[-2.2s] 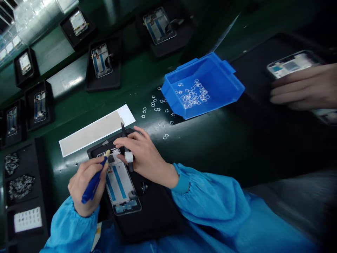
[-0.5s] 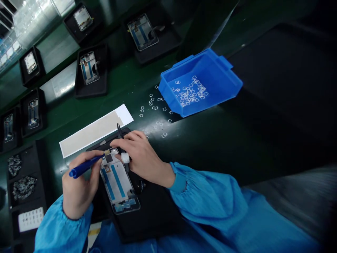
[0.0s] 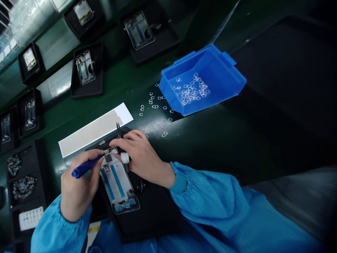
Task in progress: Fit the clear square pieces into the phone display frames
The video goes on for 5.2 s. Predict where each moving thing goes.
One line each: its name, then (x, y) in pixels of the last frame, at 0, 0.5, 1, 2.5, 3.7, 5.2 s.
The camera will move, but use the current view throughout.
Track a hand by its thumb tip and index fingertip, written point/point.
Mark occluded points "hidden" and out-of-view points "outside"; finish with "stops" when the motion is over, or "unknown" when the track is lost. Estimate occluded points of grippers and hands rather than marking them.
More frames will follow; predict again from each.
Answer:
blue pen tool with cream tip: (88, 165) (91, 174) (80, 180) (83, 155) (114, 129) (98, 146)
black tweezers with white wrap: (123, 150) (123, 150) (123, 149) (123, 149) (129, 107) (126, 143)
left hand: (100, 160)/(97, 156) (100, 164)/(99, 162) (96, 167)/(92, 171) (92, 155)/(87, 151) (107, 128)/(119, 123) (104, 146)/(105, 150)
right hand: (117, 151)/(110, 147) (117, 150)/(110, 147) (117, 150)/(111, 146) (115, 152)/(110, 148) (118, 108)/(121, 111) (107, 148)/(119, 150)

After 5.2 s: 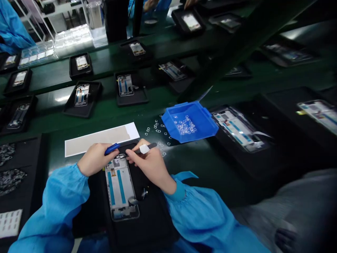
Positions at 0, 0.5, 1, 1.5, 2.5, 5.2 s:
blue pen tool with cream tip: (111, 149) (111, 151) (113, 151) (113, 152) (117, 152) (91, 106)
black tweezers with white wrap: (142, 150) (136, 150) (137, 150) (137, 150) (136, 156) hidden
black tray with phone display frame: (130, 88) (130, 88) (130, 88) (130, 88) (130, 88) (102, 100)
left hand: (117, 150)/(115, 155) (116, 152)/(111, 158) (117, 154)/(113, 157) (116, 154)/(114, 157) (116, 154)/(114, 154) (96, 107)/(92, 109)

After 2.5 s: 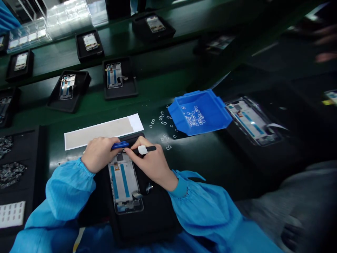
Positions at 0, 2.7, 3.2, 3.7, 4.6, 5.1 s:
blue pen tool with cream tip: (119, 145) (90, 95) (66, 106) (90, 237) (124, 135) (125, 135)
black tweezers with white wrap: (141, 150) hidden (185, 146) (182, 137) (147, 119) (147, 120)
black tray with phone display frame: (120, 77) (99, 89) (103, 93) (131, 189) stops
left hand: (119, 147)/(116, 147) (96, 96)/(92, 99) (82, 111)/(81, 108) (99, 223)/(95, 218) (117, 132)/(130, 131) (118, 132)/(131, 132)

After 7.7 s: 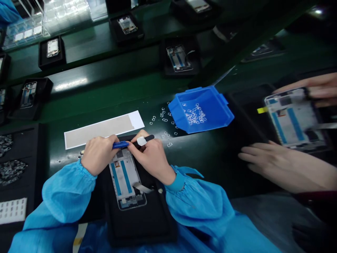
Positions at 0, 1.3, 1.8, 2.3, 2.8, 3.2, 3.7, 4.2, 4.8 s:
blue pen tool with cream tip: (120, 145) (51, 116) (57, 148) (70, 164) (75, 180) (93, 185) (79, 202) (72, 175) (53, 171)
black tweezers with white wrap: (141, 141) (188, 160) (155, 163) (159, 161) (143, 182) (148, 178) (140, 178) (141, 170) (137, 163)
black tray with phone display frame: hidden (137, 196) (134, 191) (136, 190) stops
black tray with phone display frame: (133, 188) (82, 104) (56, 83) stops
left hand: (116, 145)/(113, 144) (63, 113)/(63, 109) (65, 149)/(65, 146) (76, 162)/(75, 159) (90, 165)/(92, 167) (89, 163)/(102, 172) (61, 220)/(93, 195) (59, 164)/(73, 173) (55, 167)/(56, 166)
right hand: (127, 142)/(132, 146) (176, 147)/(160, 141) (145, 157)/(145, 143) (145, 159)/(147, 146) (125, 170)/(119, 161) (122, 171)/(125, 159) (122, 177)/(118, 166) (123, 169)/(121, 157) (120, 165)/(119, 154)

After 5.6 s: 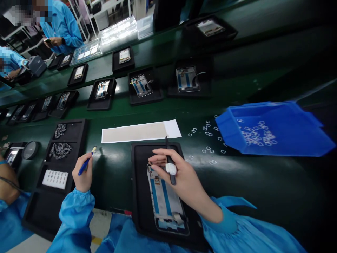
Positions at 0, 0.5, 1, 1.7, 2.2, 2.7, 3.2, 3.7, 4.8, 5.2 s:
blue pen tool with cream tip: (86, 162) (91, 158) (96, 153) (89, 158) (84, 162) (81, 161) (83, 162) (82, 162) (120, 149) (131, 167)
black tweezers with white wrap: (170, 165) (141, 150) (122, 145) (113, 141) (108, 144) (106, 146) (114, 151) (121, 152) (278, 140) (186, 166)
left hand: (92, 158)/(93, 156) (93, 155)/(93, 156) (102, 150)/(101, 149) (96, 155)/(94, 153) (91, 157)/(89, 156) (86, 158)/(85, 157) (84, 159)/(85, 159) (86, 159)/(85, 160) (126, 146)/(120, 147) (142, 163)/(141, 164)
right hand: (154, 164)/(153, 153) (128, 158)/(127, 146) (118, 154)/(112, 145) (110, 147)/(105, 139) (108, 150)/(100, 143) (105, 153)/(97, 146) (102, 159)/(101, 149) (109, 160)/(108, 147) (261, 130)/(261, 121) (176, 161)/(170, 154)

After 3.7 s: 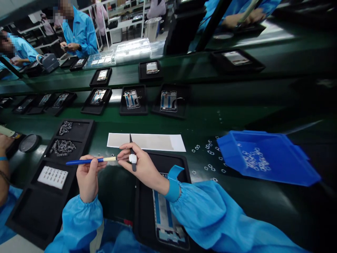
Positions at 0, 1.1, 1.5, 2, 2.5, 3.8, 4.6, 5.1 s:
blue pen tool with cream tip: (91, 161) (132, 153) (144, 173) (160, 172) (168, 173) (154, 162) (163, 167) (164, 179)
black tweezers with white wrap: (133, 156) (280, 166) (193, 180) (189, 180) stops
left hand: (96, 158)/(93, 159) (139, 151)/(130, 151) (153, 171)/(153, 171) (171, 175)/(172, 173) (179, 175)/(178, 173) (164, 167)/(160, 163) (173, 171)/(173, 169) (171, 178)/(174, 174)
right hand: (120, 162)/(120, 150) (265, 155)/(265, 147) (183, 173)/(178, 166) (182, 174)/(176, 166) (184, 173)/(177, 166) (185, 172)/(177, 165) stops

